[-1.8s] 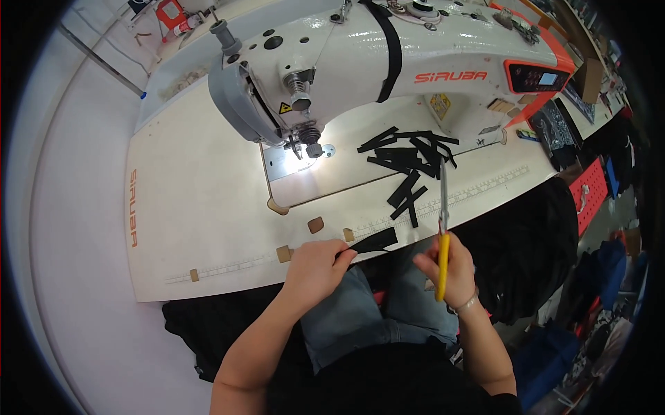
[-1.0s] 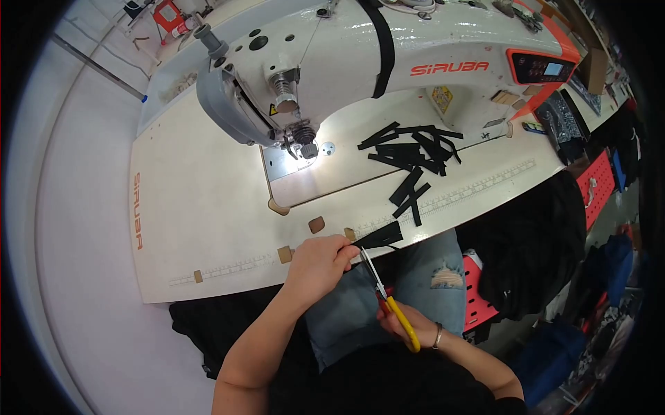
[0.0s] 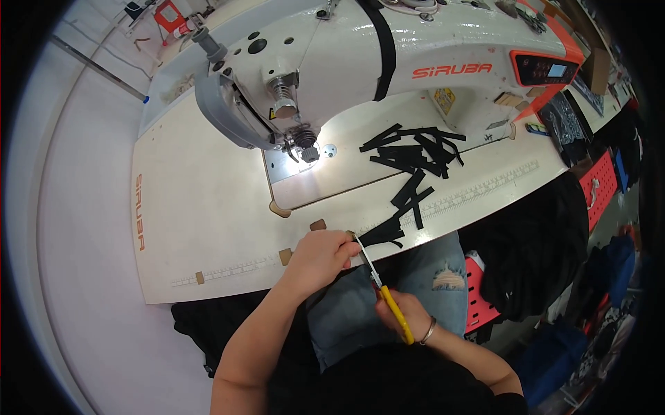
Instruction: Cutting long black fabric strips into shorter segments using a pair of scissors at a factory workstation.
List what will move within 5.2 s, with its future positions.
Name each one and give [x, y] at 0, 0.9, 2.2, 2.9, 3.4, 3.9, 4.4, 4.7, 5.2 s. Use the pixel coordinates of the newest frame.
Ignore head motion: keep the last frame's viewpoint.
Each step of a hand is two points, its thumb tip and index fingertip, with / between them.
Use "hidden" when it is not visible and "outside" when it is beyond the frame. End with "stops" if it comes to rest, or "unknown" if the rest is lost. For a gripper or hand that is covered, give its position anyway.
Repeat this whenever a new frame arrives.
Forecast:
scissors with yellow and red handles: [382, 287] [422, 233] [527, 221] [597, 167] [626, 192] [533, 215] [443, 268] [448, 254] [437, 243]
bundle of long black fabric strips: [359, 242] [359, 279] [434, 269] [227, 266] [279, 310] [236, 302] [382, 290] [411, 278] [374, 286]
left hand: [356, 247]/[349, 254] [369, 284]/[370, 251] [415, 281]/[411, 290] [88, 276]/[101, 264] [73, 326]/[67, 303] [56, 333]/[50, 320] [372, 302]/[380, 274] [412, 287]/[415, 284] [372, 296]/[368, 293]
right hand: [372, 306]/[383, 309] [377, 280]/[392, 265] [469, 252]/[496, 235] [495, 192]/[521, 141] [599, 178]/[604, 141] [456, 242]/[491, 223] [404, 292]/[425, 280] [418, 281]/[433, 269] [394, 278]/[412, 264]

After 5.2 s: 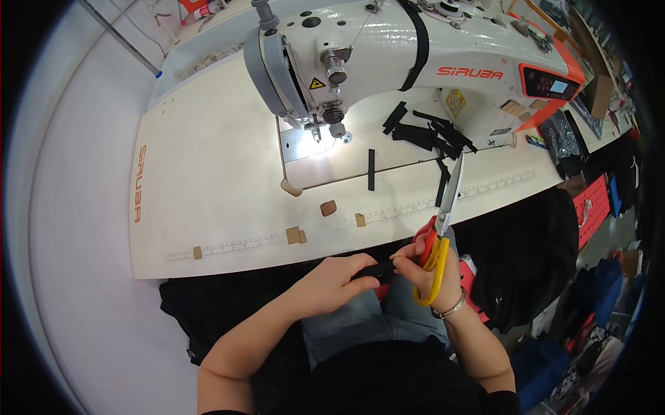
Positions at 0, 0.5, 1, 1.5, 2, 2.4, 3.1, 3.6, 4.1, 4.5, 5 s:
scissors with yellow and red handles: [441, 232] [447, 218] [417, 196] [417, 293] [386, 289] [379, 282] [388, 260] [446, 217] [437, 226] [446, 218] [413, 177]
bundle of long black fabric strips: [378, 271] [382, 251] [380, 227] [380, 226] [380, 224] [380, 225] [326, 251] [376, 229] [382, 251] [378, 254] [372, 230]
left hand: [376, 280]/[370, 278] [363, 263]/[359, 260] [358, 235]/[350, 242] [361, 235]/[351, 244] [363, 234]/[352, 244] [363, 235]/[350, 245] [373, 212]/[363, 226] [369, 233]/[388, 210] [393, 261]/[395, 225] [357, 267]/[348, 274] [350, 239]/[341, 244]
right hand: [397, 264]/[417, 251] [406, 242]/[424, 234] [414, 220]/[429, 208] [409, 315]/[412, 309] [383, 307]/[379, 312] [372, 300]/[370, 303] [376, 276]/[384, 286] [398, 252]/[412, 245] [394, 254]/[409, 242] [410, 245]/[428, 233] [410, 196]/[426, 190]

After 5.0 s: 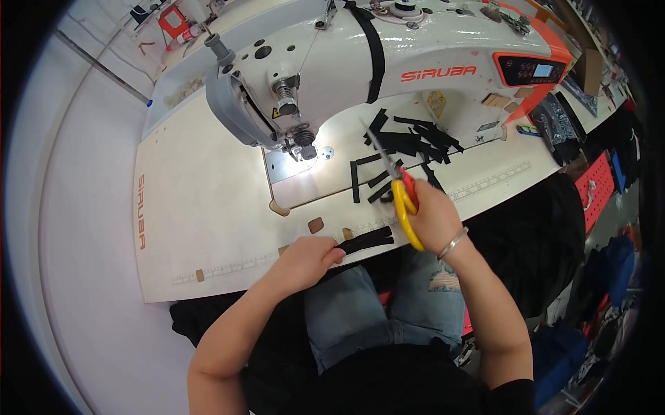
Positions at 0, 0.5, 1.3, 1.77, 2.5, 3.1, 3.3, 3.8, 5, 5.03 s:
scissors with yellow and red handles: [398, 185] [428, 290] [371, 290] [371, 288] [393, 266] [409, 216] [417, 219] [418, 226] [429, 211] [429, 211]
bundle of long black fabric strips: [362, 242] [367, 238] [365, 239] [344, 243] [340, 242] [356, 248] [358, 254] [368, 260] [368, 249] [368, 249]
left hand: [340, 252]/[333, 258] [345, 248]/[339, 256] [345, 248]/[340, 255] [347, 248]/[340, 255] [339, 248]/[334, 254] [361, 260]/[356, 245] [366, 265]/[359, 241] [373, 271]/[368, 251] [339, 257]/[347, 274] [337, 254]/[346, 273]
right hand: [397, 204]/[413, 196] [417, 319]/[417, 302] [361, 311]/[366, 310] [360, 306]/[372, 315] [391, 271]/[394, 301] [371, 256]/[384, 242] [373, 262]/[391, 246] [377, 255]/[396, 241] [395, 236]/[415, 227] [395, 236]/[415, 227]

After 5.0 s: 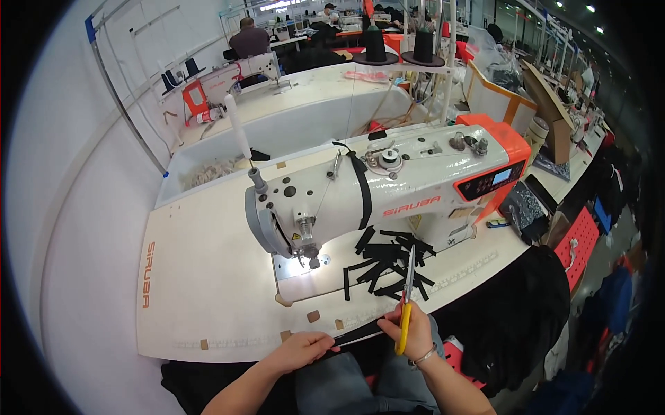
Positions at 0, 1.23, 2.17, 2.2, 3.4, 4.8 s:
scissors with yellow and red handles: [407, 303] [398, 369] [359, 369] [359, 369] [403, 302] [381, 295]
bundle of long black fabric strips: [356, 334] [351, 329] [347, 331] [347, 331] [334, 332] [352, 328]
left hand: [331, 338]/[338, 353] [330, 335]/[324, 339] [331, 336]/[325, 342] [331, 336]/[325, 342] [329, 334]/[324, 340] [331, 337]/[328, 344]
right hand: [379, 324]/[396, 316] [388, 388]/[390, 380] [350, 384]/[357, 386] [350, 384]/[357, 386] [399, 307]/[409, 333] [378, 318]/[390, 303]

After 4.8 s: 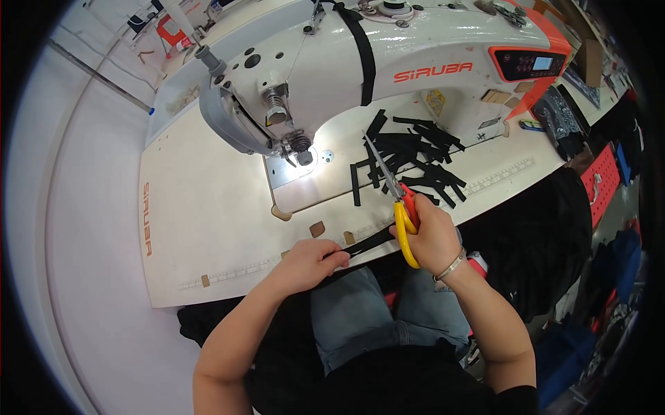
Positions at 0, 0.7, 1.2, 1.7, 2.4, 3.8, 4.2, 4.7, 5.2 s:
scissors with yellow and red handles: [400, 201] [410, 198] [390, 206] [459, 224] [391, 308] [379, 287] [402, 260] [423, 167] [390, 209]
bundle of long black fabric strips: [366, 244] [365, 247] [361, 246] [360, 244] [359, 246] [345, 251] [338, 250] [341, 247] [363, 246]
pile of short black fabric pieces: [412, 153] [412, 153] [412, 153] [412, 153] [412, 153] [412, 153] [412, 153] [413, 137] [413, 133]
left hand: [342, 256]/[339, 265] [348, 264]/[346, 256] [343, 258]/[338, 263] [341, 257]/[338, 264] [338, 259]/[335, 266] [340, 259]/[336, 266] [334, 258]/[329, 265] [337, 256]/[334, 263] [360, 254]/[360, 261]
right hand: [397, 231]/[412, 212] [399, 230]/[412, 212] [399, 230]/[409, 215] [434, 248]/[448, 235] [384, 330]/[386, 326] [372, 302]/[386, 318] [400, 283]/[437, 275] [421, 190]/[457, 188] [371, 251]/[385, 233]

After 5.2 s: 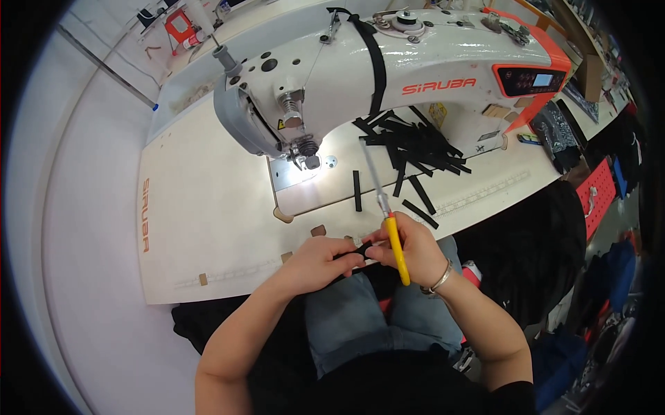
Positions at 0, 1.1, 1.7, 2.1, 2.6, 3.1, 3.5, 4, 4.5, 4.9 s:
scissors with yellow and red handles: [389, 216] [440, 209] [393, 313] [385, 305] [378, 300] [375, 290] [378, 288] [385, 279] [408, 195] [403, 224]
bundle of long black fabric strips: [361, 251] [364, 247] [362, 248] [364, 246] [362, 245] [360, 246] [345, 249] [337, 253] [340, 250] [365, 263]
left hand: [358, 259]/[357, 265] [345, 256]/[338, 264] [343, 257]/[337, 265] [346, 256]/[339, 264] [346, 254]/[340, 266] [347, 255]/[338, 267] [347, 251]/[337, 266] [337, 255]/[330, 265] [338, 252]/[335, 266] [365, 267]/[363, 278]
right hand: [369, 256]/[383, 238] [425, 237]/[440, 227] [386, 335]/[387, 330] [377, 325]/[378, 323] [372, 319]/[376, 317] [369, 308]/[369, 307] [370, 304]/[380, 313] [381, 295]/[403, 304] [405, 228]/[433, 217] [374, 266]/[384, 248]

